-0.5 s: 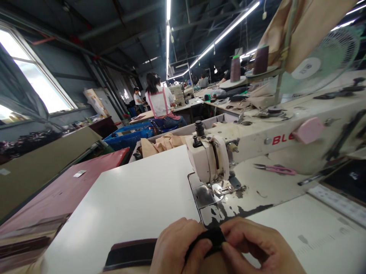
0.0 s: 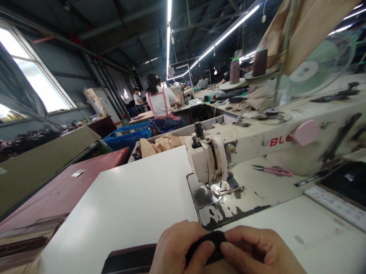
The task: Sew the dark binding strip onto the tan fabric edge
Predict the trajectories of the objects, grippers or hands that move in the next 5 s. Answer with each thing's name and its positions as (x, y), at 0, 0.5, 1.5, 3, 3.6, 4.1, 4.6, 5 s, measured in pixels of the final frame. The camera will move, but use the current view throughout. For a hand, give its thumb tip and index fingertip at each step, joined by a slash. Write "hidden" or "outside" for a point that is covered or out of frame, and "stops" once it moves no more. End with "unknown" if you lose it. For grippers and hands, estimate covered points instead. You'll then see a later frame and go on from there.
tan fabric piece with dark binding: (174, 262) (203, 262) (181, 230) (173, 246) (174, 244) (174, 241) (163, 214) (163, 203)

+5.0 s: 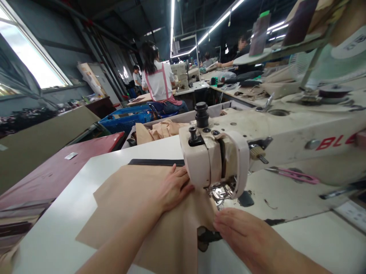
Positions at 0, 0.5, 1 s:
tan fabric piece with dark binding: (149, 207) (147, 198) (165, 262)
left hand: (193, 185)/(198, 178) (185, 165)/(186, 162) (181, 269)/(202, 243)
right hand: (225, 235)/(212, 227) (226, 231)/(209, 211) outside

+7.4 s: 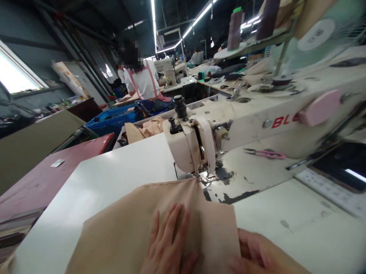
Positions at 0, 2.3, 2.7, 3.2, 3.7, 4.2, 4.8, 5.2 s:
tan fabric piece with dark binding: (154, 236) (142, 240) (144, 237) (143, 212) (143, 193) (144, 185) (144, 183) (141, 183)
left hand: (186, 247)/(187, 214) (212, 242)/(202, 220) (210, 244)/(214, 222) (203, 217)/(206, 208) (199, 191)/(204, 184) (200, 192)/(206, 190) (202, 190)/(206, 189) (197, 190)/(204, 189)
right hand: (227, 250)/(209, 230) (248, 268)/(223, 252) (222, 256)/(228, 268) (228, 222)/(212, 225) (215, 195)/(201, 195) (216, 193)/(201, 194) (220, 196)/(205, 197) (217, 194)/(203, 193)

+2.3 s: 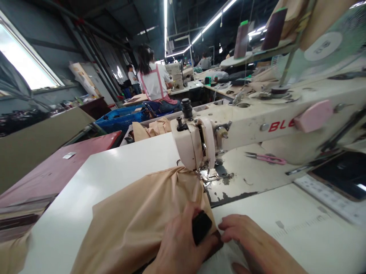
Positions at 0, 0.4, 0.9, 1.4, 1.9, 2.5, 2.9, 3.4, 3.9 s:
tan fabric piece with dark binding: (146, 225) (147, 223) (147, 201) (148, 185) (149, 178) (149, 176) (147, 176) (148, 176) (150, 175)
left hand: (209, 233)/(201, 213) (206, 236)/(211, 217) (202, 211)/(205, 204) (199, 187)/(204, 181) (200, 188)/(206, 187) (202, 187)/(206, 186) (198, 186)/(205, 186) (197, 187)/(204, 187) (200, 187)/(204, 190)
right hand: (241, 258)/(219, 240) (217, 245)/(222, 257) (223, 211)/(210, 217) (214, 190)/(201, 190) (215, 190)/(201, 190) (218, 193)/(205, 192) (216, 190)/(203, 189) (215, 190)/(204, 191) (225, 187)/(207, 184)

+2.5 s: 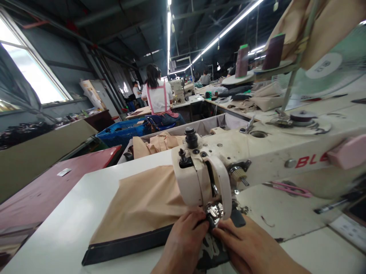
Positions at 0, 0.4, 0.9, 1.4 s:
right hand: (234, 243)/(216, 241) (231, 239)/(213, 234) (229, 238)/(214, 237) (241, 233)/(218, 228)

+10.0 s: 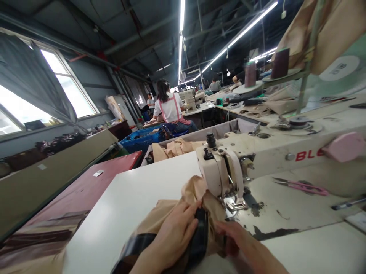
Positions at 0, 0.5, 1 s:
tan fabric piece with dark binding: (174, 225) (166, 256) (194, 263)
left hand: (196, 221)/(203, 203) outside/(179, 227) outside/(197, 245)
right hand: (225, 272)/(213, 224) outside/(182, 248) (215, 266)/(198, 256)

